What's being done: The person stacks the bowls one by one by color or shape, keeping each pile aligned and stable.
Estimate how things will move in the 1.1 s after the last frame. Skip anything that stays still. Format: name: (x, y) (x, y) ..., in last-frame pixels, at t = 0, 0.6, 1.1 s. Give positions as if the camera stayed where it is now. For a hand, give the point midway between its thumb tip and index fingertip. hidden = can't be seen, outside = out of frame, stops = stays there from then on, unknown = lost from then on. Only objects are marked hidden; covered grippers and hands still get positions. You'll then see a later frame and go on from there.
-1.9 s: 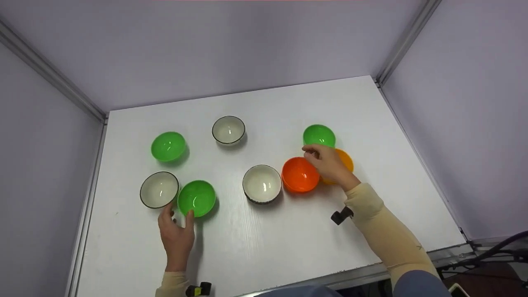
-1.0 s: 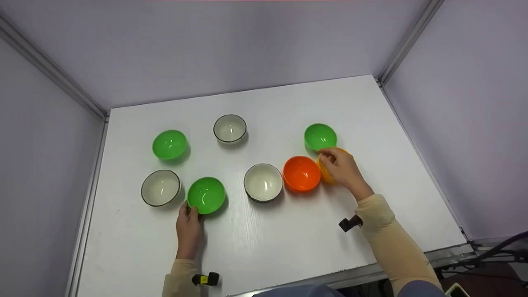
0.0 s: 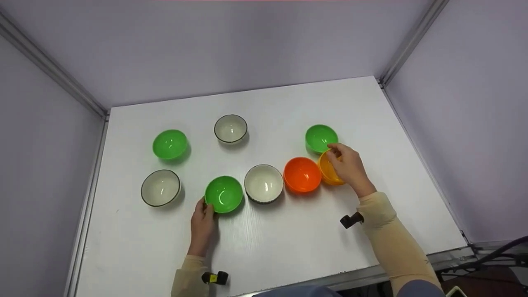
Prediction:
right hand: (326, 149) (326, 148) (338, 127)

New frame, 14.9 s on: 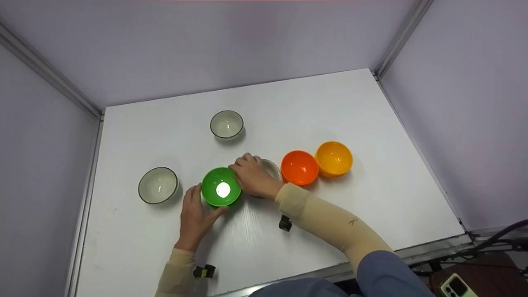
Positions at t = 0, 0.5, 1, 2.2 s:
left hand: (213, 196) (213, 197) (212, 198) (143, 174)
right hand: (230, 172) (231, 173) (231, 173) (242, 161)

